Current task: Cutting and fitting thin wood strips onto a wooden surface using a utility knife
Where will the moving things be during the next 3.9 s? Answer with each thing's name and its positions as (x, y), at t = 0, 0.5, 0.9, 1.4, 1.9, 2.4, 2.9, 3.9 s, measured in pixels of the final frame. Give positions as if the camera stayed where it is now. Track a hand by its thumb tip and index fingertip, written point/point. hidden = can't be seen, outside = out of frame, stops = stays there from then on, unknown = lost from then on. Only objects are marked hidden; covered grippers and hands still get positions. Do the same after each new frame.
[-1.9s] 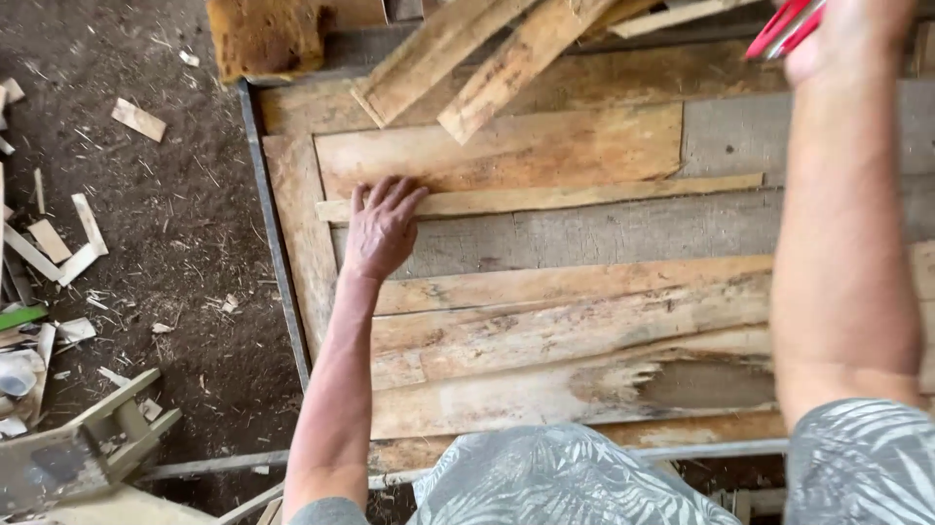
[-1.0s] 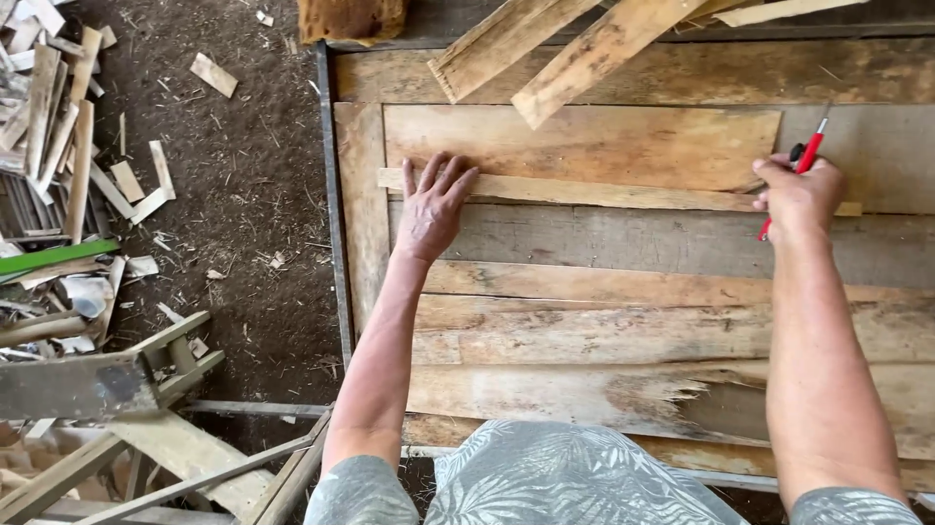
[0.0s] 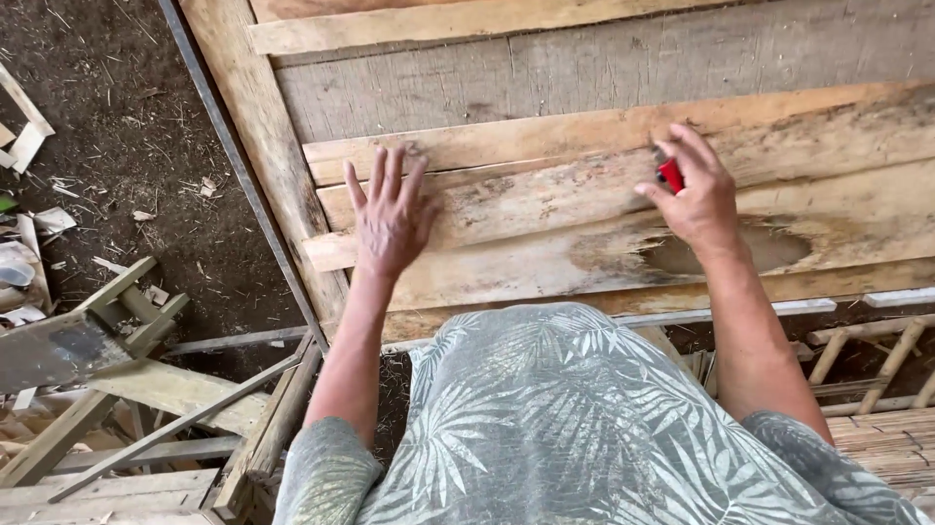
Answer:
red utility knife: (671, 172) (634, 182) (520, 143) (484, 122) (486, 129) (485, 131) (508, 233) (513, 295)
long mottled wood strip: (628, 187) (594, 206) (615, 211) (633, 209) (648, 205) (624, 209) (624, 209) (561, 223)
left hand: (436, 198)/(422, 155) (458, 238)/(435, 202) (448, 224)/(423, 189) (446, 222)/(421, 189) (447, 222)/(421, 188) (437, 196)/(411, 158) (437, 201)/(412, 165) (412, 324)/(420, 266)
right hand: (639, 180)/(656, 138) (621, 207)/(628, 161) (510, 144)/(514, 129) (476, 139)/(488, 116) (475, 145)/(487, 122) (476, 145)/(472, 121) (499, 236)/(513, 248) (495, 302)/(515, 287)

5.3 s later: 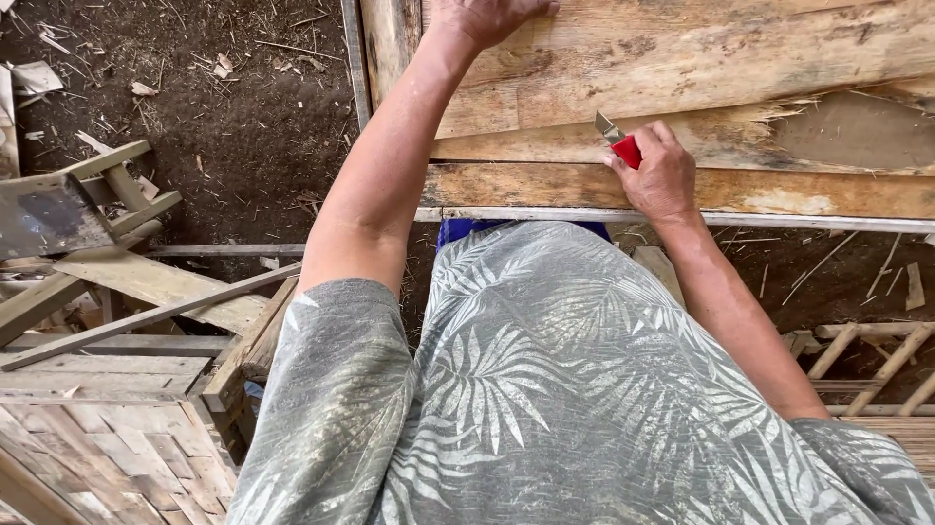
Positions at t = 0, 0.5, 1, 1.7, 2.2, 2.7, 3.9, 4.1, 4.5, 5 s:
red utility knife: (624, 147) (633, 156) (678, 166) (697, 173) (797, 189) (794, 192) (740, 87) (735, 78) (737, 51) (765, 25)
long mottled wood strip: hidden hidden (724, 77) (726, 85) (724, 86) (725, 87) (826, 52) (825, 48) (805, 62) (809, 65)
right hand: (611, 161)/(628, 146) (618, 167)/(636, 154) (644, 169)/(682, 149) (667, 171)/(705, 160) (762, 179)/(783, 174) (759, 173)/(783, 177) (715, 108)/(748, 41) (718, 106)/(740, 30) (720, 102)/(744, 17) (738, 61)/(768, 16)

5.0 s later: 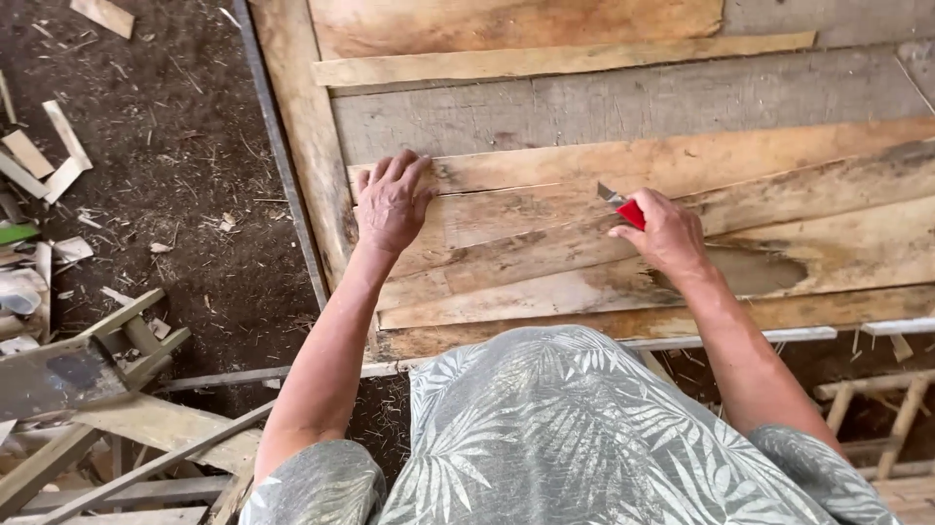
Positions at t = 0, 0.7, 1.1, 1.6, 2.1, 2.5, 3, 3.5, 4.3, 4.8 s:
red utility knife: (630, 211) (733, 103) (679, 74) (689, 66) (598, 79) (565, 76) (531, 90) (793, 159) (825, 130) (819, 128)
long mottled wood strip: (687, 216) (642, 144) (629, 117) (610, 111) (561, 120) (531, 119) (511, 116) (632, 111) stops
left hand: (434, 196)/(428, 161) (368, 154)/(375, 140) (410, 156)/(370, 139) (418, 162)/(393, 155) (423, 161)/(419, 165) (429, 162)/(421, 156) (429, 154)/(420, 143) (436, 164)/(424, 157) (444, 152)/(390, 93) (435, 152)/(390, 100)
right hand: (618, 236)/(629, 206) (690, 133)/(730, 114) (647, 100)/(682, 83) (656, 98)/(681, 80) (571, 104)/(601, 82) (539, 100)/(574, 83) (515, 98)/(532, 80) (764, 147)/(791, 146) (777, 123)/(816, 127) (768, 127)/(807, 125)

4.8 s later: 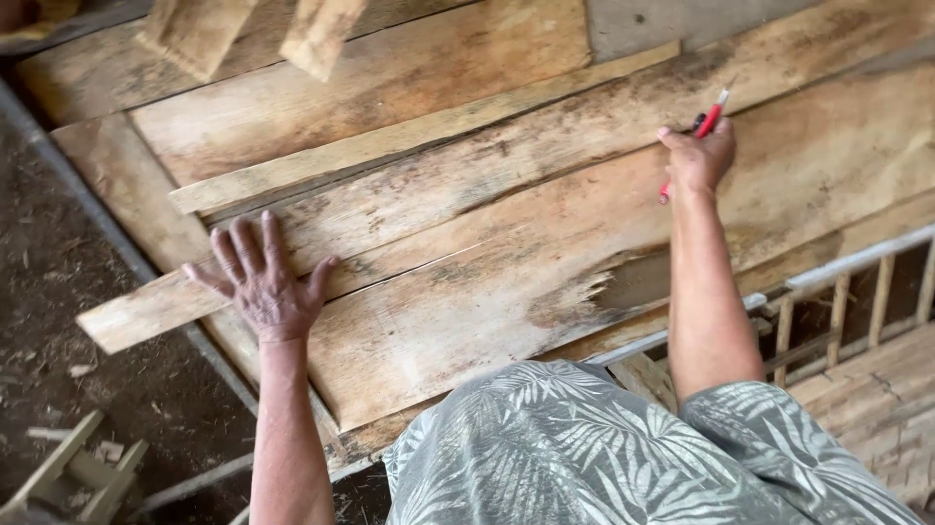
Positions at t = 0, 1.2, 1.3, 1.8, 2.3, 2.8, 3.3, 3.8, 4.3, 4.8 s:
red utility knife: (707, 122) (457, 149) (459, 151) (432, 160) (439, 155) (478, 149) (532, 291) (526, 290) (551, 270) (546, 220)
long mottled wood strip: (526, 152) (431, 188) (430, 189) (541, 137) (543, 143) (478, 174) (483, 190) (486, 209) (505, 188) (511, 196)
left hand: (335, 255)/(268, 213) (332, 243)/(290, 217) (333, 243)/(291, 217) (331, 253)/(287, 214) (331, 247)/(286, 215) (333, 245)/(285, 212) (331, 246)/(284, 218) (353, 276)/(282, 233) (230, 291)/(163, 263) (248, 331)/(193, 287)
right hand: (661, 129)/(696, 121) (458, 149)/(432, 134) (457, 149)/(434, 138) (452, 158)/(422, 144) (457, 159)/(430, 141) (469, 153)/(456, 134) (518, 300)/(521, 278) (519, 301)/(523, 286) (524, 276)/(525, 253) (515, 211)/(531, 190)

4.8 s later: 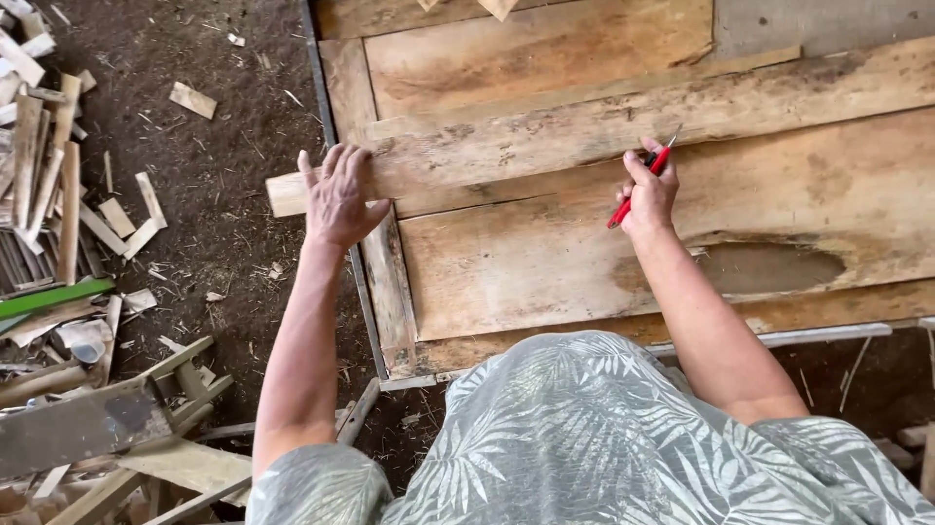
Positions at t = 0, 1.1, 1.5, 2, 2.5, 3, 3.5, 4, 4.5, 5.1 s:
red utility knife: (653, 168) (710, 232) (627, 267) (612, 302) (568, 287) (538, 254) (572, 270) (587, 270) (581, 272) (550, 270)
long mottled wood strip: (628, 125) (683, 205) (680, 205) (713, 205) (674, 219) (679, 215) (723, 203) (735, 194) (702, 214) (665, 216)
left hand: (389, 205)/(368, 153) (511, 232)/(512, 210) (499, 247)/(490, 214) (506, 254)/(492, 221) (510, 259)/(500, 225) (517, 261)/(503, 223) (519, 263)/(499, 220) (519, 259)/(502, 218) (516, 259)/(502, 220) (512, 256)/(498, 219)
right hand: (626, 153)/(643, 141) (687, 229)/(703, 209) (615, 266)/(613, 245) (602, 314)/(604, 288) (570, 304)/(568, 269) (545, 276)/(542, 240) (577, 291)/(577, 255) (590, 288)/(591, 252) (584, 296)/(584, 258) (555, 289)/(555, 255)

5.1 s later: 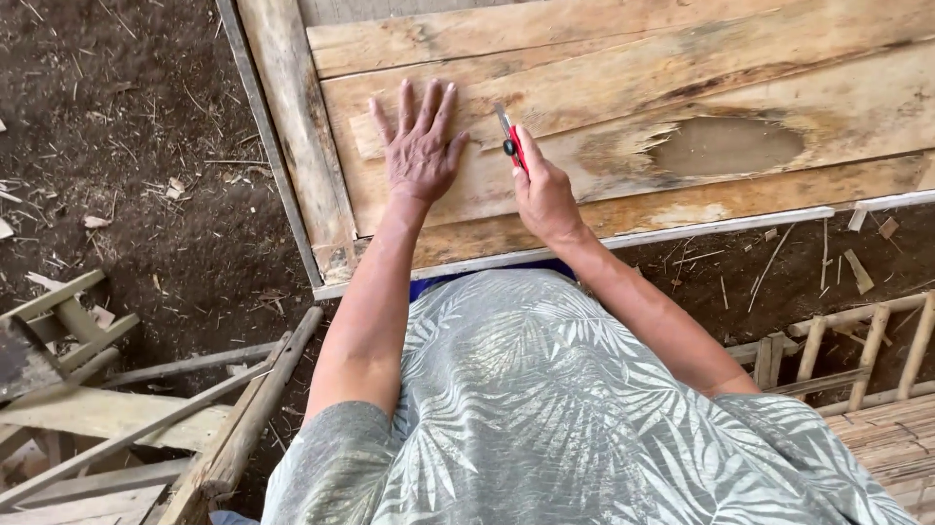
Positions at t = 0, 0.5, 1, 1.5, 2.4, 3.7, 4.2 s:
red utility knife: (514, 146) (493, 129) (489, 127) (487, 127) (498, 175) (486, 137) (493, 164)
long mottled wood strip: (650, 73) (631, 76) (619, 79) (609, 88) stops
right hand: (520, 171)/(522, 126) (500, 156)/(498, 110) (497, 153)/(496, 109) (497, 152)/(496, 110) (507, 202)/(506, 162) (496, 165)/(497, 121) (503, 191)/(500, 152)

